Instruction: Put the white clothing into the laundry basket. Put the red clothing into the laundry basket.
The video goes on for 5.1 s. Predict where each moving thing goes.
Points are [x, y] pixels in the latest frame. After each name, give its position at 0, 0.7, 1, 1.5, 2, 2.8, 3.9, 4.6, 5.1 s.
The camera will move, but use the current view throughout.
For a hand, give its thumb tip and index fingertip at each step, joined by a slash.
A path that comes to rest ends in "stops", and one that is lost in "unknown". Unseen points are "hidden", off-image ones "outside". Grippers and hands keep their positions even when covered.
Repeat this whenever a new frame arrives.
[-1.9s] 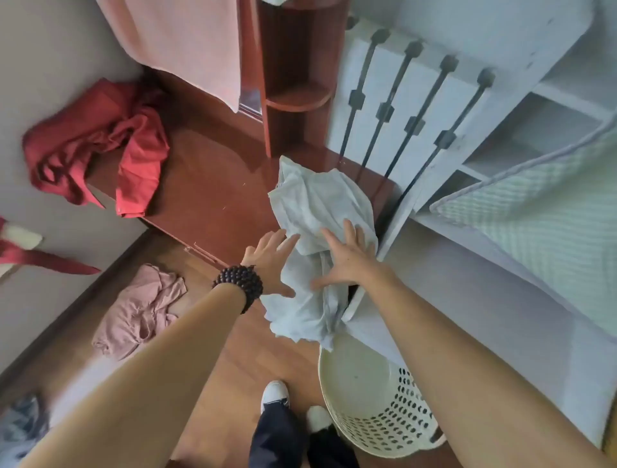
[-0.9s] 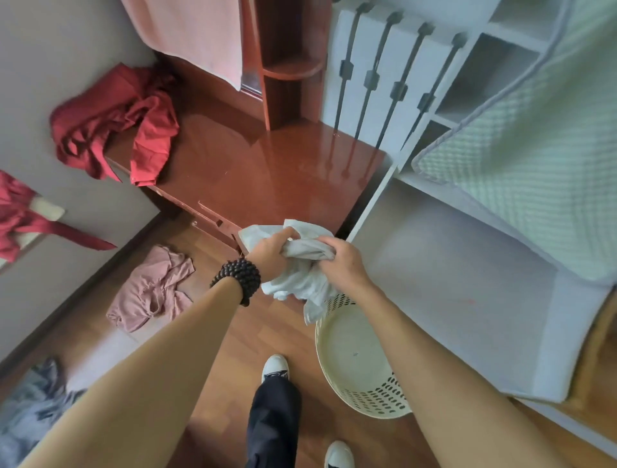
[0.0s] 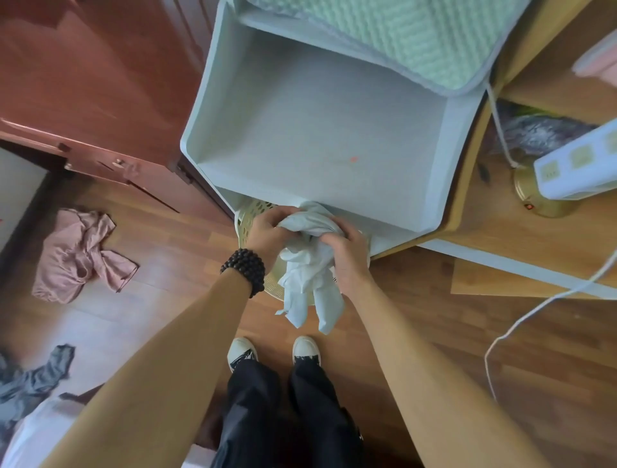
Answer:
white garment: [308, 261] [292, 254] stops
red shirt: outside outside outside outside outside outside outside [64, 91] [269, 209]
left hand: [298, 238]/[303, 221] [247, 235]/[247, 204] [105, 180]/[100, 134] outside outside outside outside outside [185, 179]/[194, 152]
right hand: [321, 239]/[315, 220] [289, 223]/[283, 210] [140, 169]/[127, 141] outside outside outside outside outside [214, 191]/[217, 171]

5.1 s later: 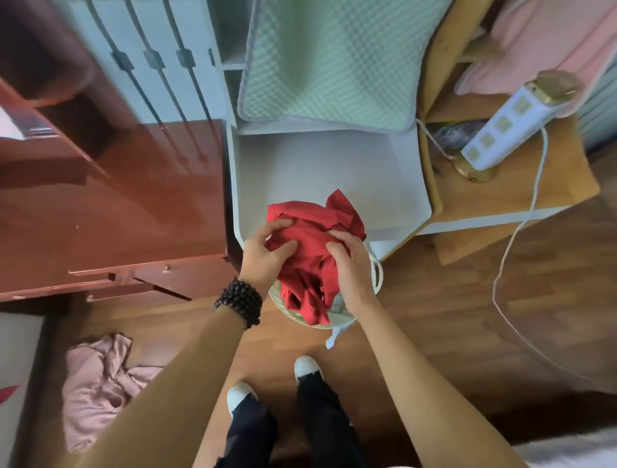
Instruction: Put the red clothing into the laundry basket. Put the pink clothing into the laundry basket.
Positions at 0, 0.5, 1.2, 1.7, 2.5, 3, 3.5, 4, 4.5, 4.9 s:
red shirt: [310, 253] [332, 278] [305, 296] stops
pink garment: [101, 386] [101, 386] [101, 386] [101, 386] [101, 386] [101, 386] [106, 389] outside outside [120, 313]
left hand: [295, 246]/[295, 227] [335, 258]/[333, 244] [278, 246]/[273, 228] outside outside [106, 397]/[71, 403] [110, 400]/[100, 396] outside outside [112, 313]/[116, 293]
right hand: [327, 243]/[323, 231] [360, 256]/[352, 248] [296, 243]/[290, 228] outside outside [106, 384]/[74, 390] [103, 379]/[95, 384] outside outside [131, 314]/[114, 301]

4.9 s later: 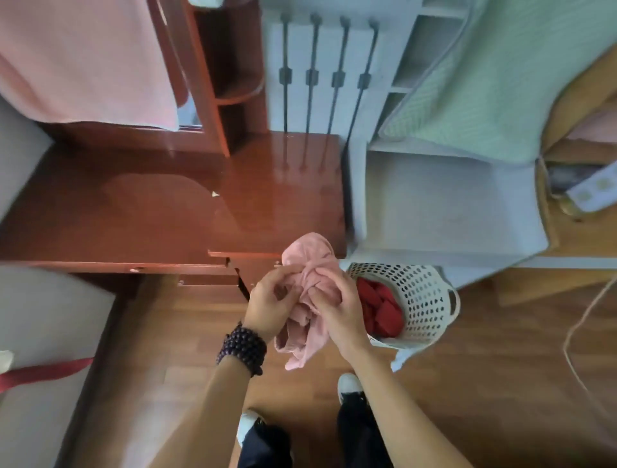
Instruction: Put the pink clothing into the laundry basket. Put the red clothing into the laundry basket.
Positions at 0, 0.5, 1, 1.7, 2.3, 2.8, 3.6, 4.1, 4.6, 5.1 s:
pink garment: [308, 291] [457, 311] [460, 286] hidden hidden hidden hidden hidden hidden hidden
red garment with ties: [40, 372] [40, 372] [40, 372] [40, 372] [40, 372] [40, 372] outside outside outside outside
left hand: [298, 290]/[303, 272] [458, 293]/[458, 285] [434, 274]/[435, 263] [122, 236]/[100, 206] outside outside outside outside outside outside
right hand: [317, 294]/[311, 279] [475, 312]/[471, 292] [478, 290]/[483, 270] [164, 225]/[143, 182] outside outside outside outside outside outside

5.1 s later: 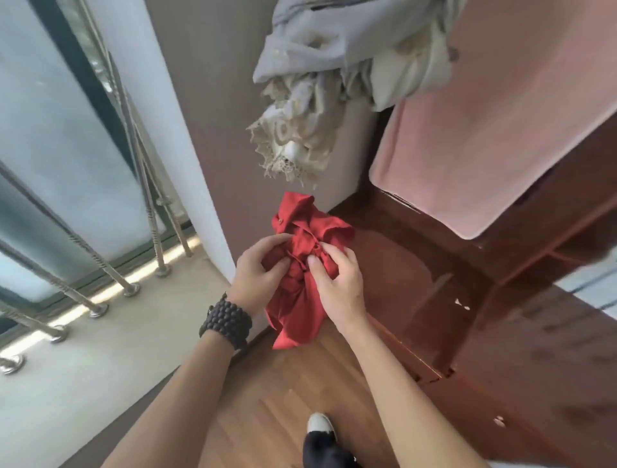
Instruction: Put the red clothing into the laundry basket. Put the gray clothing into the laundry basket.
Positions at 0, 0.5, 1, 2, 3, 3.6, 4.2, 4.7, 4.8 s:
red garment with ties: [302, 265] outside outside outside hidden hidden hidden hidden hidden
left hand: [285, 263]/[294, 239] outside outside outside [576, 379]/[579, 332] [75, 419]/[59, 373] outside outside outside
right hand: [310, 258]/[313, 245] outside outside outside outside [119, 402]/[91, 368] outside outside outside

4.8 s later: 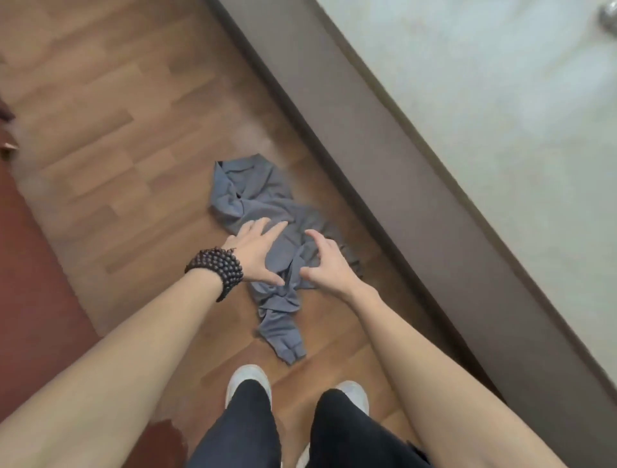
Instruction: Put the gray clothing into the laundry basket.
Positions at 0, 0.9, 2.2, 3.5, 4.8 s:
gray sweatshirt: [275, 241] [281, 269] hidden hidden hidden
left hand: [284, 283]/[283, 219] [273, 261]/[283, 250] unknown
right hand: [300, 274]/[307, 234] [302, 268]/[295, 252] unknown

